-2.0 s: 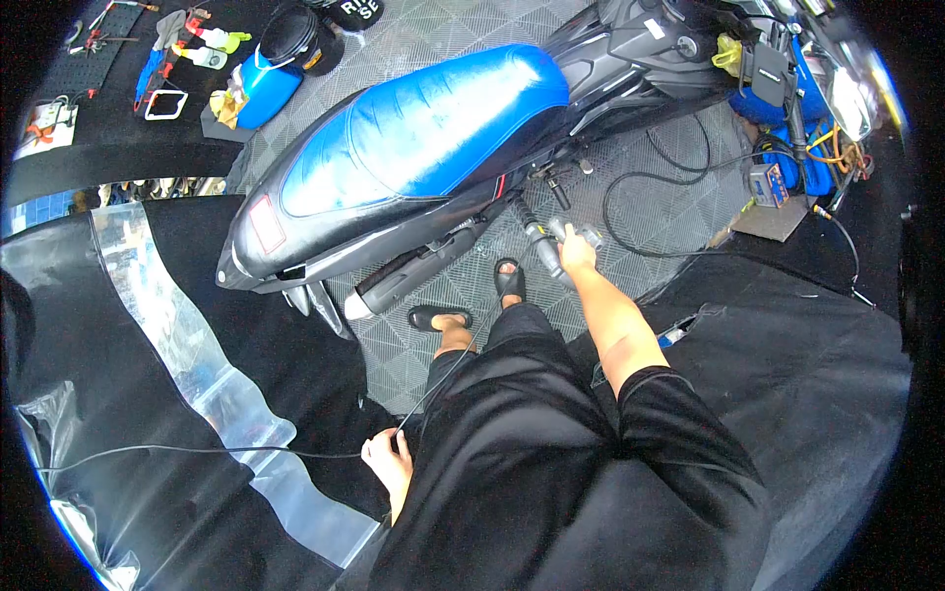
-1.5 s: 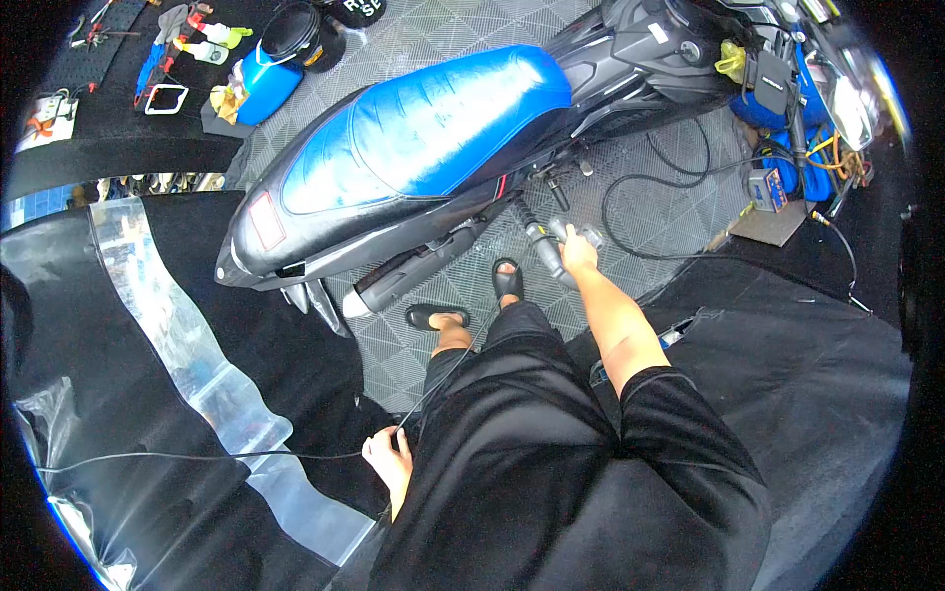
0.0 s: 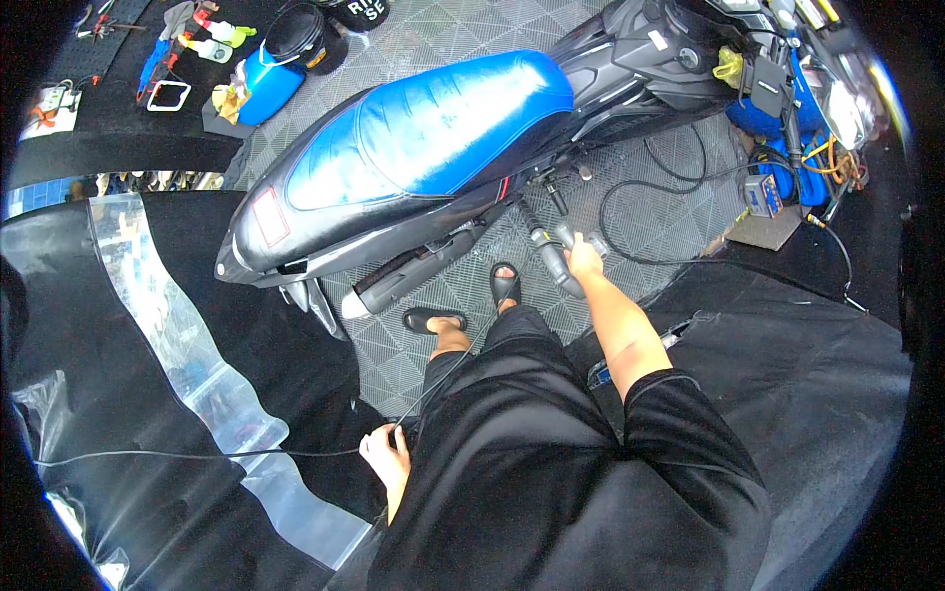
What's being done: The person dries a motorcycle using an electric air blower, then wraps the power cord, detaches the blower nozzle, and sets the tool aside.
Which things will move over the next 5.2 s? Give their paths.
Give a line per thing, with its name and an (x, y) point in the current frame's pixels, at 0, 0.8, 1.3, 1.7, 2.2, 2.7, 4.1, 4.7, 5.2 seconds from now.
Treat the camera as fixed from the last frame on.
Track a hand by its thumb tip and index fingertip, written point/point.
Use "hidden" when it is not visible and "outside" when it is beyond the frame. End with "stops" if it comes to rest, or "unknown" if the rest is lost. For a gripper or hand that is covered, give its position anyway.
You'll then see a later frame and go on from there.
gray electric air blower: (561, 260) (550, 260) (563, 285) (527, 304) (479, 335) (432, 351) (343, 378) (300, 391) (294, 429)
black power cord: (340, 452) (341, 459) (321, 455) (308, 447) (298, 462) (284, 471) (242, 446) (234, 444) (225, 431)
left hand: (399, 429)/(392, 428) (400, 434)/(392, 432) (384, 434)/(377, 432) (368, 445)/(358, 443) (342, 461)/(337, 458) (322, 476)/(316, 474) (270, 448)/(266, 447) (260, 456)/(255, 455) (250, 447)/(245, 448)
right hand: (565, 252)/(577, 239) (555, 253)/(566, 236) (567, 273)/(582, 258) (529, 303)/(545, 278) (473, 317)/(495, 299) (420, 334)/(450, 322) (333, 363)/(356, 354) (285, 379)/(307, 370) (289, 433)/(307, 432)

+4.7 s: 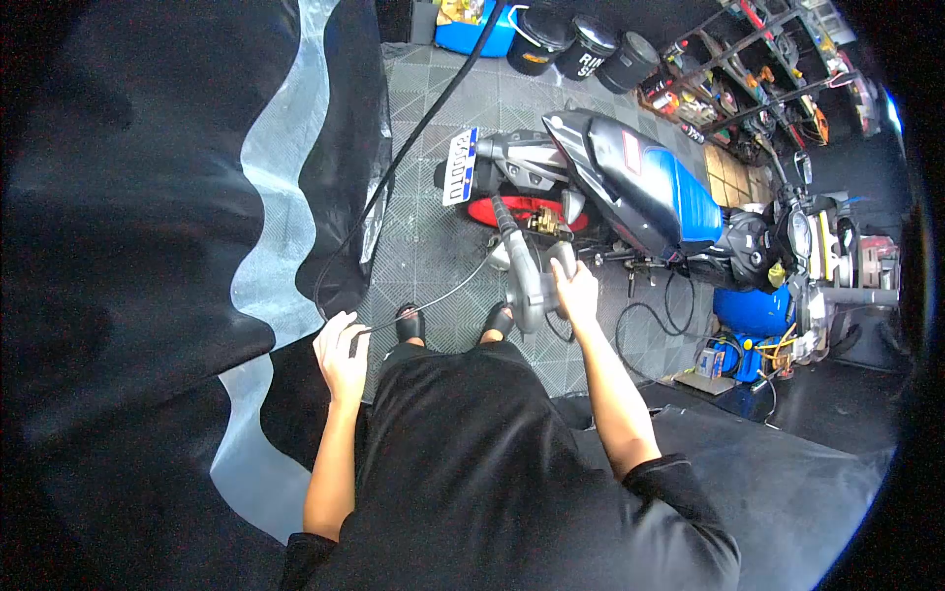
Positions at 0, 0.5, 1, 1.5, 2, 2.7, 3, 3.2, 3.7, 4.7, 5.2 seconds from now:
gray electric air blower: (530, 284) (540, 316) (535, 309) (535, 308) (543, 307) (503, 284) (495, 281) (495, 282) (495, 284) (496, 308) (523, 295)
black power cord: (319, 290) (327, 259) (327, 259) (326, 259) (327, 260) (328, 261) (324, 264) (323, 264) (329, 259) (338, 259) (353, 264)
left hand: (365, 334)/(360, 329) (361, 311)/(355, 306) stops
right hand: (553, 261)/(572, 269) (577, 313)/(588, 322) (571, 302)/(582, 314) (571, 301)/(582, 314) (581, 303)/(590, 312) (535, 269)/(552, 281) (526, 262)/(546, 270) (523, 264)/(543, 272) (522, 265)/(544, 273) (520, 306)/(536, 303) (545, 298)/(563, 282)

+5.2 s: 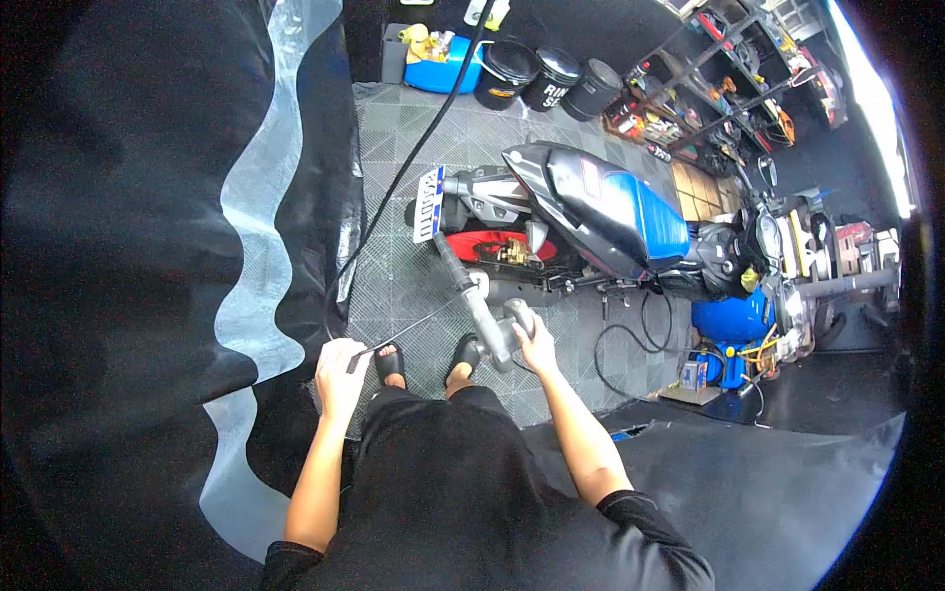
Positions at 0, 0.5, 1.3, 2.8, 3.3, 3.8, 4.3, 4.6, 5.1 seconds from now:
gray electric air blower: (492, 324) (512, 320) (493, 307) (438, 301) (579, 275) (656, 196) (620, 64) (583, 21) (587, 25)
black power cord: (328, 300) (338, 303) (355, 309) (324, 253) (370, 134) (425, 74) (490, 88) (492, 93) (481, 63)
right hand: (513, 325)/(530, 309) (534, 321)/(549, 303) (511, 306)/(524, 293) (473, 276)/(492, 282) (633, 228)/(650, 243) (695, 167)/(712, 188) (662, 58)/(682, 86) (631, 16)/(650, 36) (626, 17)/(650, 35)

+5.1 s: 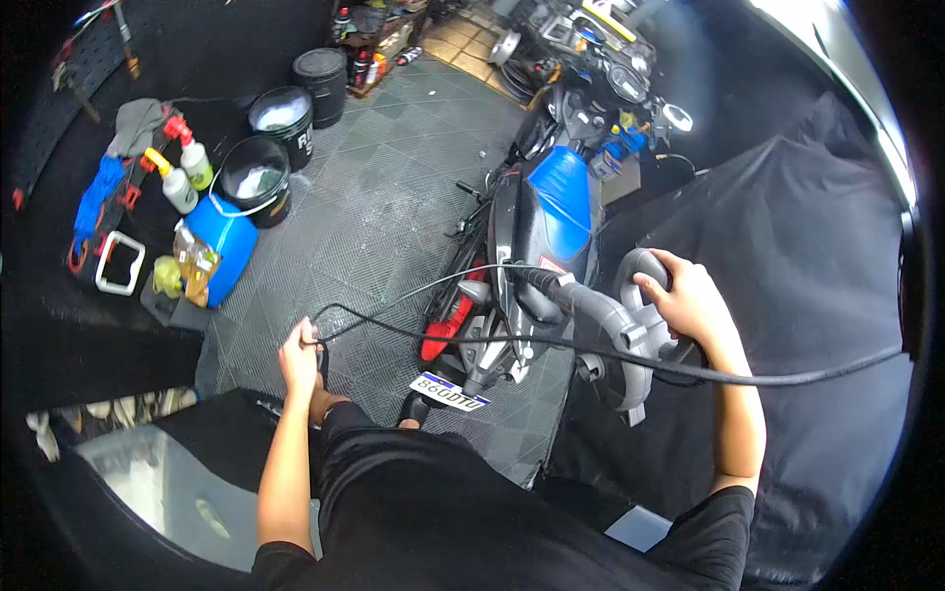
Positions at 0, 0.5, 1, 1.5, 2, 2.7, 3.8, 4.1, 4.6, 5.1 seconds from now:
gray electric air blower: (617, 337) (542, 268) (528, 256) (518, 233) (533, 232) (642, 362) (575, 119) (579, 123) (624, 138) (646, 140)
black power cord: (372, 321) (362, 334) (356, 329) (346, 305) (359, 293) (552, 339) (572, 117) (574, 125) (610, 141) (683, 66)
left hand: (307, 325)/(308, 319) (301, 341)/(307, 324) (298, 345)/(301, 327) (292, 333)/(294, 316) (297, 312)/(302, 292) (305, 293)/(294, 299) (521, 171)/(520, 162) (525, 164)/(524, 155) (518, 161)/(528, 160) (564, 157)/(563, 155)
right hand: (638, 275)/(649, 250) (568, 213)/(597, 218) (559, 203)/(589, 206) (547, 181)/(575, 187) (575, 184)/(600, 199) (718, 352)/(729, 346) (606, 123)/(613, 136) (608, 126)/(613, 140) (657, 136)/(659, 153) (680, 136)/(687, 164)

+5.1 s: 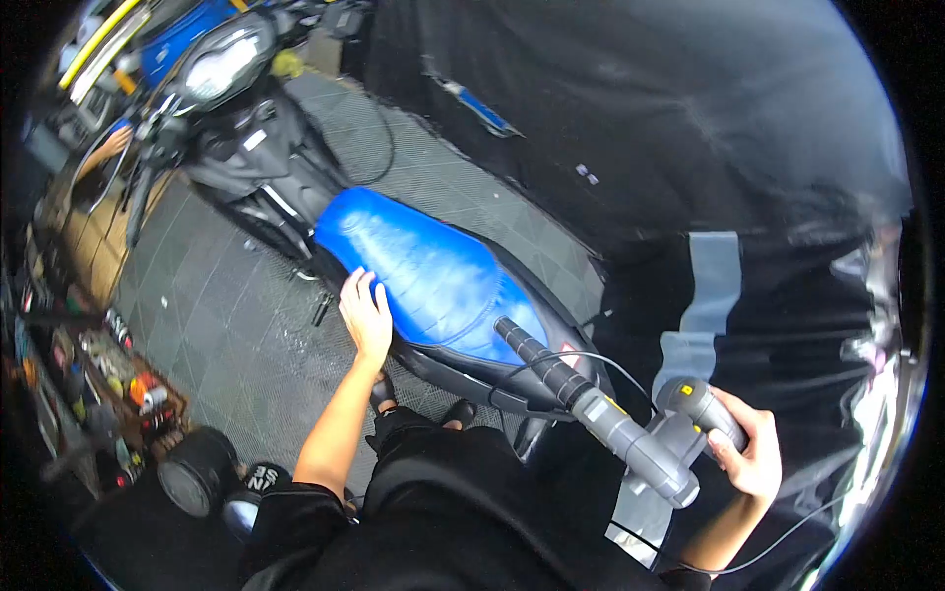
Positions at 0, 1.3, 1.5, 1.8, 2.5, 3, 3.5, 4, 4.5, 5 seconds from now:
gray electric air blower: (647, 446) (724, 419) (710, 393) (706, 416) (612, 534) (542, 542) (386, 484) (271, 285) (285, 217) (275, 220)
black power cord: (731, 569) (747, 476) (737, 465) (706, 482) (672, 438) (681, 458) (656, 521) (565, 497) (612, 392) hidden
left hand: (387, 291)/(378, 284) (600, 379)/(610, 354) (570, 414)/(584, 394) (437, 474)/(424, 471) (385, 469)/(377, 462) (368, 523)/(362, 519) (314, 523)/(311, 521) (211, 477)/(218, 479) (221, 354)/(231, 361) (244, 198)/(267, 211)
right hand: (708, 441)/(710, 397) (739, 402)/(739, 395) (728, 383)/(726, 377) (727, 415)/(725, 414) (633, 531)/(628, 540) (562, 543)/(566, 536) (420, 483)/(430, 483) (291, 253)/(304, 270) (311, 199)/(321, 209) (300, 202)/(307, 223)

